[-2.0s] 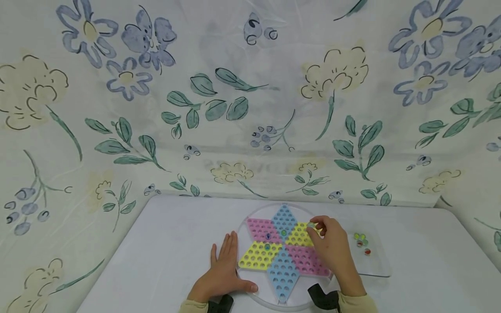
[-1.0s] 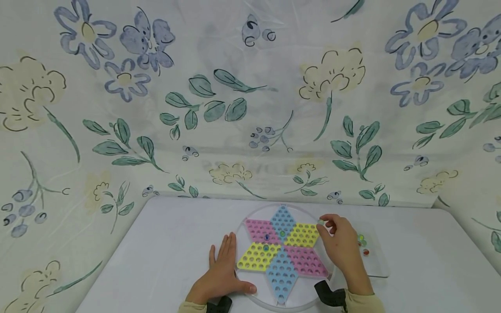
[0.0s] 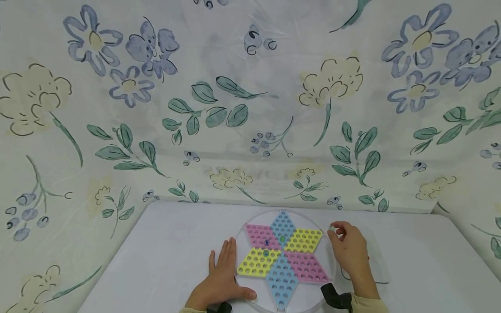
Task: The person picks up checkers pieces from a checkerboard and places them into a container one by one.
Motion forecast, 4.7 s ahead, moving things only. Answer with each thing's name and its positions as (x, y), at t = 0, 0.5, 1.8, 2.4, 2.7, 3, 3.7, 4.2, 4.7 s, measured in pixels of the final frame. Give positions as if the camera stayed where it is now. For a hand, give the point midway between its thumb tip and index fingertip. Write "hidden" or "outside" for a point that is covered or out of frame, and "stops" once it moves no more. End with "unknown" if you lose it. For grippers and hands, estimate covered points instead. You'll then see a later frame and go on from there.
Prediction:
pale green glass marble: (333, 229) (339, 230) hidden hidden (367, 264) stops
right hand: (318, 226) (324, 228) (321, 228) (305, 228) (299, 229) (296, 230) (284, 232) (272, 234) (263, 236)

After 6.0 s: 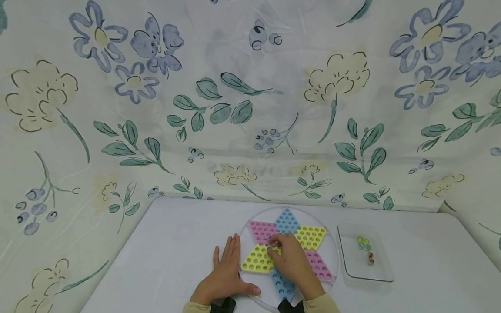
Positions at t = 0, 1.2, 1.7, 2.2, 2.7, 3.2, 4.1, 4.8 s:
light blue glass marble: (270, 250) (270, 250) (270, 249) (273, 245) (281, 241) (287, 238) (308, 228) (324, 224)
right hand: (255, 246) (256, 249) (256, 247) (259, 244) (265, 240) (273, 237) (293, 228) (309, 222)

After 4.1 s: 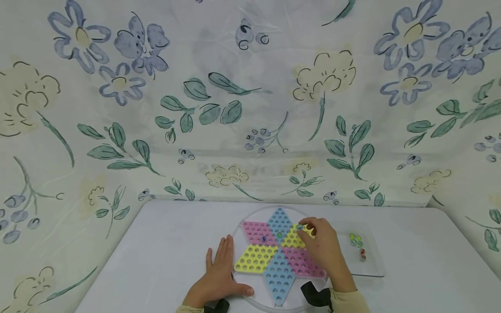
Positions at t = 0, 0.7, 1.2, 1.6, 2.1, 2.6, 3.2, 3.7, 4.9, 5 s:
light blue glass marble: (300, 227) (316, 222) (325, 221) (330, 224) (333, 226) (336, 227) hidden hidden (354, 246) (354, 246)
right hand: (285, 227) (301, 221) (310, 221) (315, 223) (319, 224) (321, 225) (319, 224) (307, 221) (287, 224) (286, 224)

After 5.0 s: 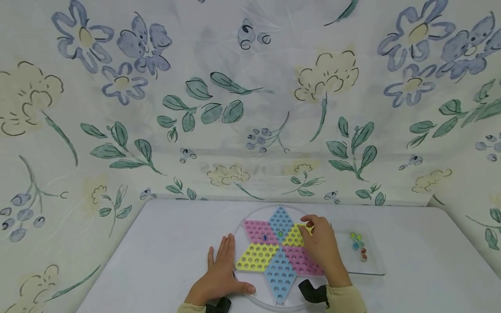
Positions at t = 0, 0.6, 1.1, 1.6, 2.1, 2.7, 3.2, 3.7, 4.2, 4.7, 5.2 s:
right hand: (287, 223) (274, 226) (267, 227) (265, 229) (265, 232) (266, 232) (266, 230) (267, 229) (267, 229) (269, 230) (273, 232)

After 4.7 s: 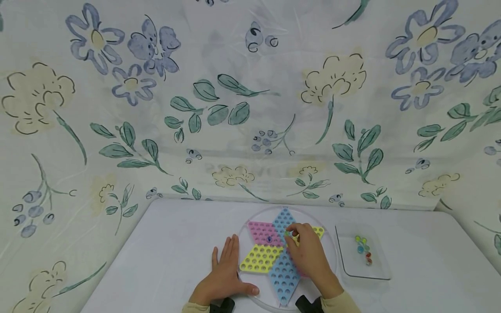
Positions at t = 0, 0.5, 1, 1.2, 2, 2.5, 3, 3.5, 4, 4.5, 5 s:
green glass marble: (287, 234) (293, 236) (300, 239) (306, 240) (327, 247) (336, 249) (346, 251) hidden hidden hidden hidden
right hand: (273, 232) (277, 235) (284, 237) (290, 238) (311, 244) (320, 247) (330, 248) (329, 252) (328, 251) (325, 245) (312, 240)

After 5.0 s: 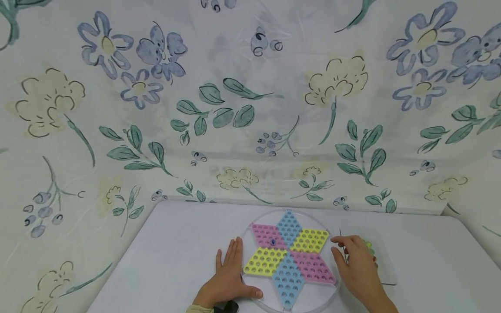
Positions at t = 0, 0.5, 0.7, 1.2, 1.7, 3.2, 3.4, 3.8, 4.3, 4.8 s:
right hand: (317, 242) (298, 238) (290, 237) (281, 235) (271, 233) (259, 238) stops

